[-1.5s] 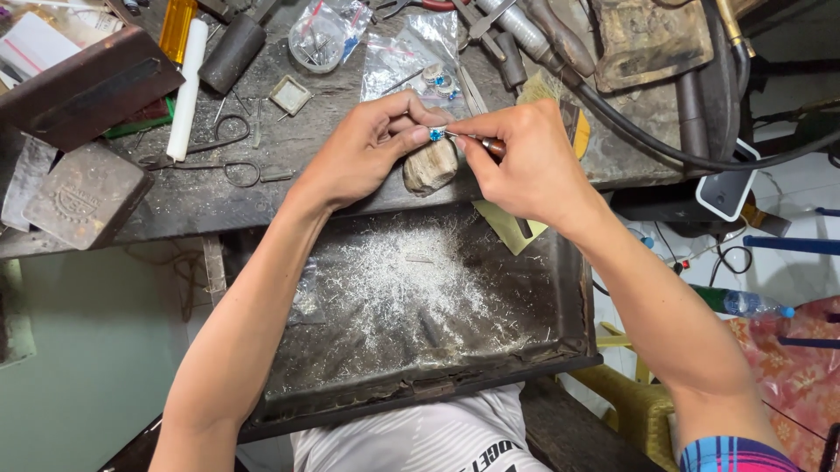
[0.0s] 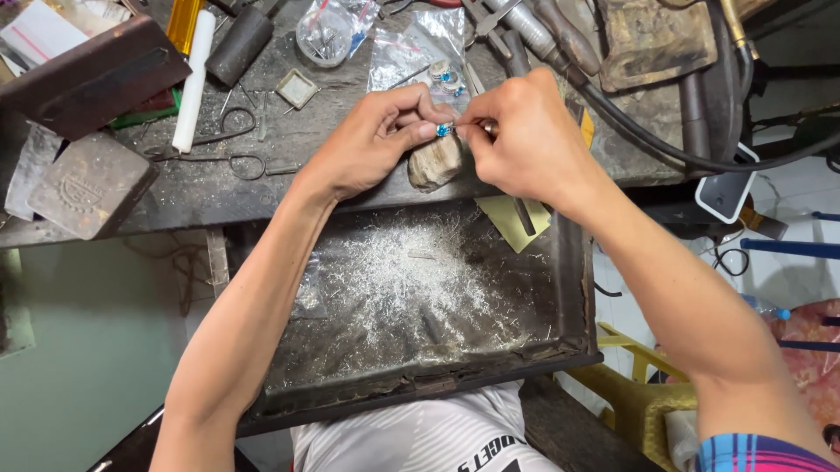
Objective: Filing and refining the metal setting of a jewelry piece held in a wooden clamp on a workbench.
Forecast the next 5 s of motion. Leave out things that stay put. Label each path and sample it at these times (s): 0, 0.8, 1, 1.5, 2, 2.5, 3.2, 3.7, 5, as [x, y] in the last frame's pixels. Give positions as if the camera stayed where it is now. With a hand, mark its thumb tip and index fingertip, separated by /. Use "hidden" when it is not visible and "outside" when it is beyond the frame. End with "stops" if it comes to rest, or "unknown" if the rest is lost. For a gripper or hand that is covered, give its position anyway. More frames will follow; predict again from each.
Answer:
silver ring with blue stone: [444, 130] [443, 130] [442, 126] [444, 111] [451, 128] stops
graver with round wooden handle: [483, 126] [492, 147] [491, 146] [489, 146] [500, 145] [498, 140] [485, 135] hidden [499, 140]
left hand: [435, 128]/[427, 133] [436, 129]/[443, 125] [434, 129]/[445, 120] [443, 128]/[449, 95] [443, 131]/[452, 122] [444, 133]/[447, 129] [438, 135]/[432, 135] stops
right hand: [469, 127]/[466, 140] [475, 142]/[456, 131] [474, 141]/[452, 128] [461, 140]/[447, 124] [479, 139]/[462, 130] [478, 137]/[463, 135] [478, 131]/[496, 160] [489, 134]/[496, 163] [473, 139]/[463, 139]

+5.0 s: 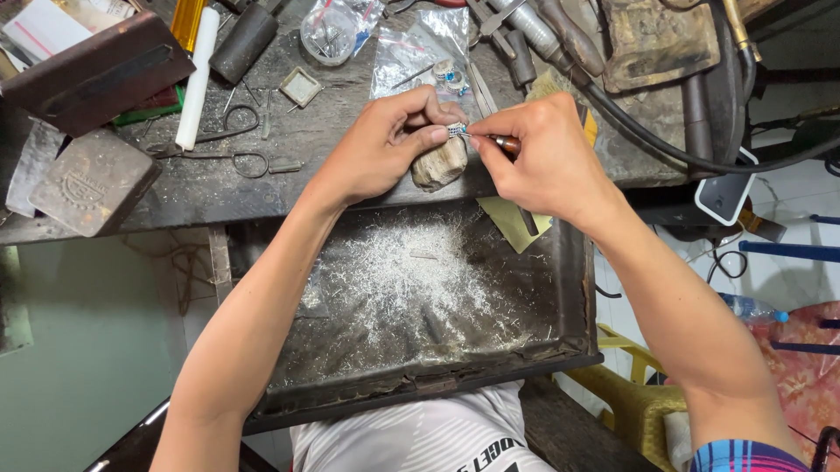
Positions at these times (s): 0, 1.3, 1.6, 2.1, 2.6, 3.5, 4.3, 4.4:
graver with round wooden handle: [504, 142] [486, 134] [505, 134] [504, 136] [502, 138] [502, 129] [490, 129] [494, 130]
right hand: [477, 140]/[468, 140] [489, 134]/[512, 159] [480, 136]/[468, 134] [480, 134]/[470, 141] [480, 135]/[462, 127] [474, 130]/[479, 139] [484, 128]/[485, 140] [477, 127]/[472, 142]

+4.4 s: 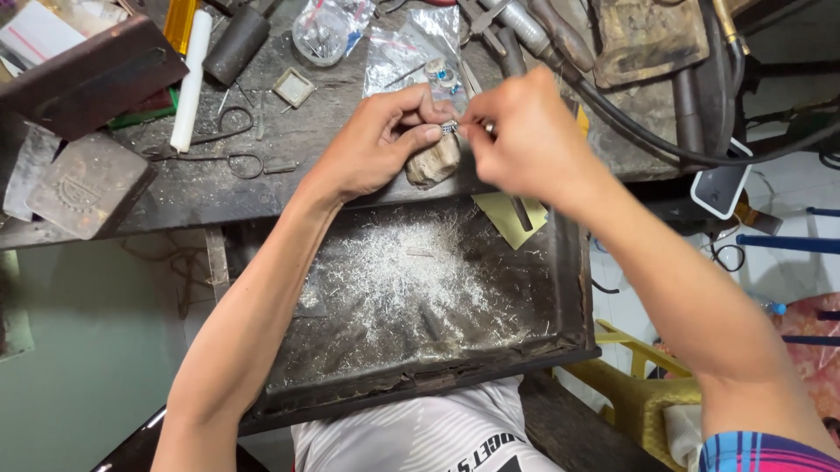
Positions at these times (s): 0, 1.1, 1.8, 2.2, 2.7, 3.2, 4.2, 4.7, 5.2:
silver ring with blue stone: [449, 127] [449, 127] [448, 128] [447, 128] [449, 127] [448, 129] [428, 119] stops
graver with round wooden handle: [487, 127] [494, 139] [489, 139] [486, 141] [486, 140] [491, 147] [488, 155] stops
left hand: [438, 135]/[427, 134] [436, 132]/[424, 135] [437, 133]/[421, 132] [438, 134]/[422, 132] [438, 133]/[423, 132] [435, 133]/[432, 127] [436, 134]/[434, 96] [437, 135]/[433, 98] [440, 138]/[430, 84]
right hand: [470, 125]/[466, 139] [475, 138]/[458, 127] [476, 137]/[457, 131] [474, 133]/[465, 147] [479, 134]/[486, 157] [471, 142]/[460, 132] [459, 151]/[441, 129] [455, 154]/[436, 134] [455, 155]/[437, 136]

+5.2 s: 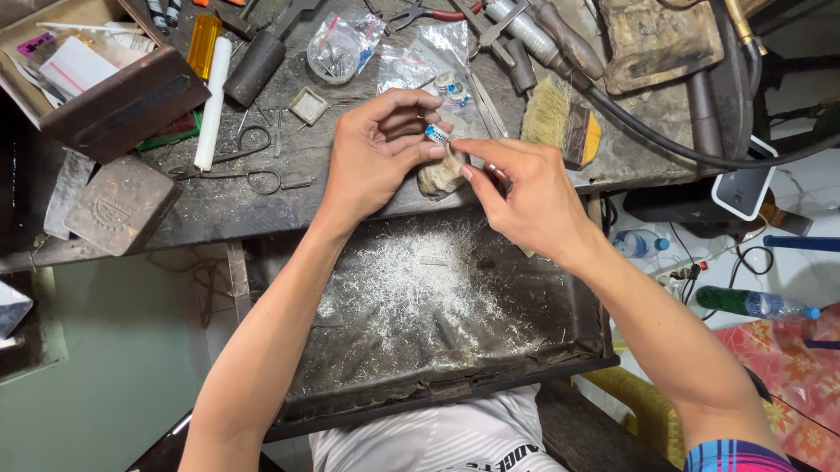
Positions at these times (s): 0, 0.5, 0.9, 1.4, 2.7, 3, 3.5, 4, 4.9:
graver with round wooden handle: [497, 173] [497, 174] [498, 175] [496, 166] [411, 12] [404, 21] stops
tool with dark cylindrical handle: [518, 66] [518, 66] [518, 66] [518, 66] hidden hidden [519, 69] [546, 49] [506, 149]
left hand: [450, 149]/[440, 98] [449, 151]/[438, 99] [444, 150]/[440, 101] [449, 149]/[445, 102] [435, 139]/[424, 103] [433, 139]/[422, 104] [434, 140]/[434, 114] [424, 141]/[433, 128] [448, 152]/[442, 124]
right hand: [466, 166]/[448, 148] [463, 171]/[452, 143] [465, 172]/[451, 144] [452, 148]/[447, 135] [429, 14]/outside outside [518, 78]/[539, 61] [536, 56]/[541, 20] [489, 151]/[473, 127]

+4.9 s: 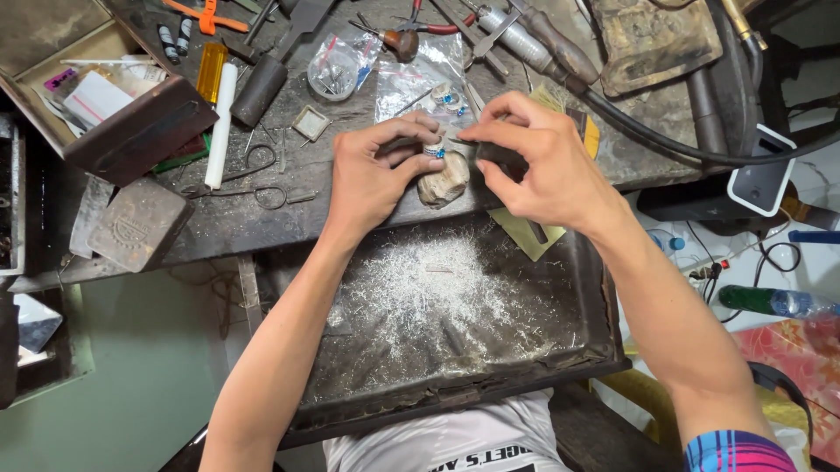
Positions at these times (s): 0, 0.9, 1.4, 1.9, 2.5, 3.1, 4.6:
tool with dark cylindrical handle: [501, 157] [498, 144] [489, 145] [484, 148] [487, 151] [490, 156] [499, 157]
left hand: [445, 162]/[438, 136] [442, 157]/[442, 150] [440, 155]/[442, 152] [439, 155]/[443, 152] [439, 157]/[435, 150] [447, 160]/[421, 139] [451, 171]/[451, 145]
right hand: [485, 160]/[467, 137] [482, 152]/[463, 133] [468, 149]/[463, 139] [469, 147]/[472, 146] [467, 148]/[467, 137] [463, 153]/[454, 144] [472, 156]/[454, 134]

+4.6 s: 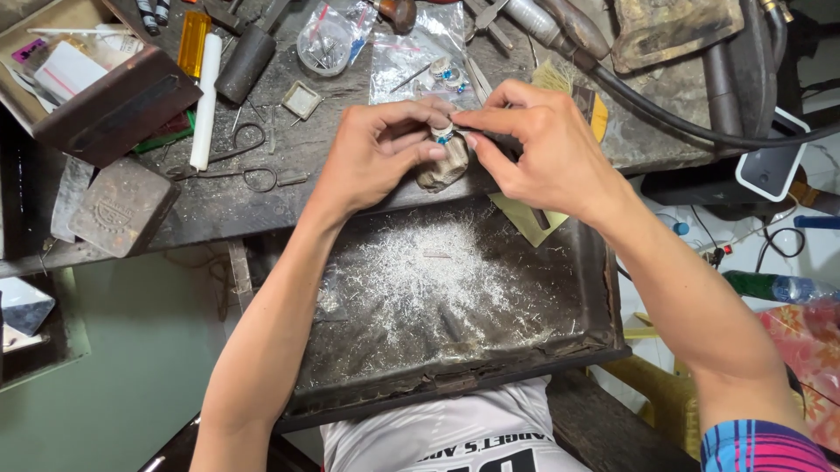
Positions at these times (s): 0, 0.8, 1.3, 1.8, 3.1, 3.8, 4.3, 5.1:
tool with dark cylindrical handle: [500, 138] [505, 130] [499, 134] [497, 135] [495, 142] [498, 135] [496, 145] [485, 154]
left hand: [449, 152]/[450, 124] [444, 138]/[451, 129] [443, 138]/[449, 136] [442, 138]/[448, 135] [426, 130]/[427, 125] [450, 139]/[419, 133] [441, 138]/[434, 114] [443, 128]/[422, 131]
right hand: [472, 136]/[453, 113] [473, 131]/[460, 120] [475, 129]/[484, 132] [474, 133]/[484, 135] [446, 141]/[443, 114] [454, 119]/[452, 101] [464, 129]/[447, 111] [456, 131]/[443, 107]

